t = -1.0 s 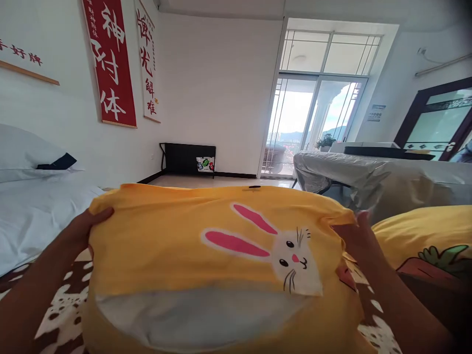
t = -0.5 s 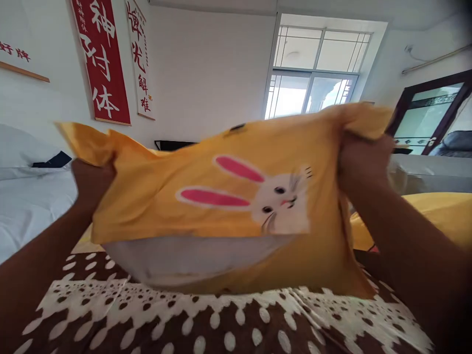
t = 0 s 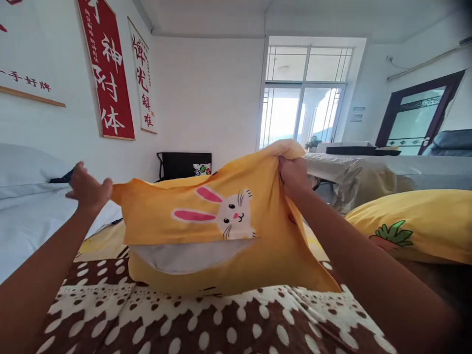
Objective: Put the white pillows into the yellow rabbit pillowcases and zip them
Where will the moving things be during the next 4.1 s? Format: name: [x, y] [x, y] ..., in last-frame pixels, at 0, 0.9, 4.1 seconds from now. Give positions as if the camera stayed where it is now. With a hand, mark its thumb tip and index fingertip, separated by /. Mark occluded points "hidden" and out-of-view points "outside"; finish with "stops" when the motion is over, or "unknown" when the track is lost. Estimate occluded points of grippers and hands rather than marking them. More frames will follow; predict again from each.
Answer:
yellow rabbit pillowcase: [221, 226] [185, 189] [212, 164]
white pillow: [188, 257] [146, 249] [221, 194]
left hand: [117, 181]/[90, 166] [181, 90]/[179, 90] [157, 105]/[158, 108]
right hand: [277, 154]/[281, 161] [255, 195]/[248, 187] [291, 82]/[287, 87]

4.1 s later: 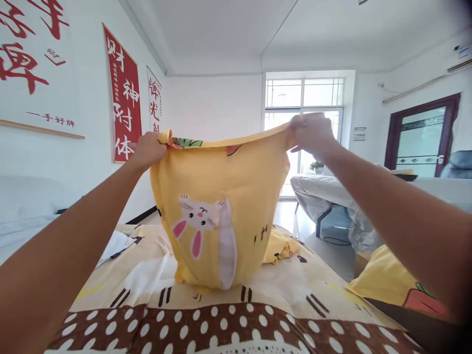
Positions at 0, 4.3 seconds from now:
yellow rabbit pillowcase: [218, 208] [253, 218]
white pillow: [227, 244] [309, 259]
left hand: [166, 152]/[166, 154] [212, 159]/[206, 129]
right hand: [294, 131]/[290, 135] [253, 99]/[234, 105]

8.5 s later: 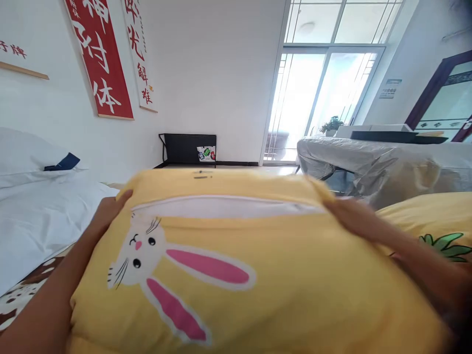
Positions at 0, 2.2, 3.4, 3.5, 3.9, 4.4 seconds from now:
yellow rabbit pillowcase: [232, 256] [205, 224] [201, 222] [200, 223] stops
white pillow: [225, 207] [205, 237] [207, 241] stops

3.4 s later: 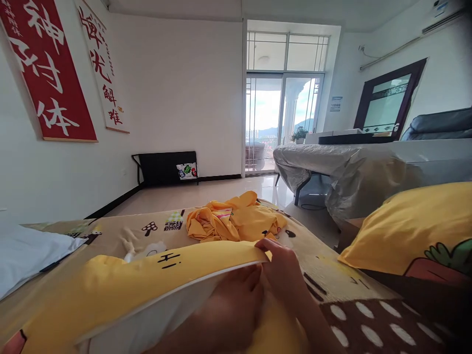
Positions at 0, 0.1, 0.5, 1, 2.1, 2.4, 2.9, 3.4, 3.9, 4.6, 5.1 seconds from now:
left hand: [259, 315]/[266, 285] [259, 319]/[263, 295] [258, 317]/[254, 312] [256, 309]/[260, 289] [250, 282]/[255, 257] [249, 286]/[252, 268] [249, 287]/[252, 287] [245, 284]/[247, 282] [252, 271]/[258, 260] [267, 288]/[276, 286] [264, 280]/[267, 274]
right hand: [269, 263]/[255, 253] [269, 262]/[256, 251] [260, 255]/[253, 249] [267, 258]/[257, 257] [267, 253]/[258, 250] [265, 256]/[253, 246] [266, 254]/[257, 244] [264, 256]/[256, 246] [261, 257]/[254, 248] [265, 257]/[256, 252] [258, 254]/[256, 252]

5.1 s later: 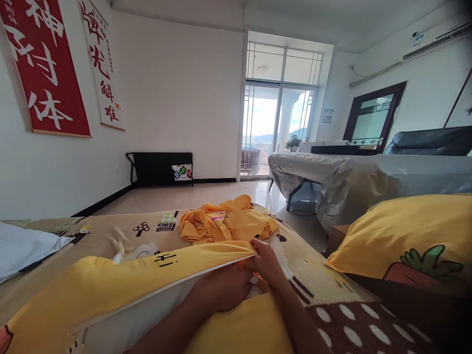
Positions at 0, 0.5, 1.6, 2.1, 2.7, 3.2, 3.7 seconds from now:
left hand: [255, 281]/[258, 276] [248, 290]/[264, 286] [245, 291]/[260, 282] [246, 288]/[261, 279] [245, 272]/[252, 258] [243, 269]/[250, 255] unknown
right hand: [251, 256]/[249, 254] [247, 255]/[241, 246] [250, 258]/[250, 257] [249, 253]/[247, 251] stops

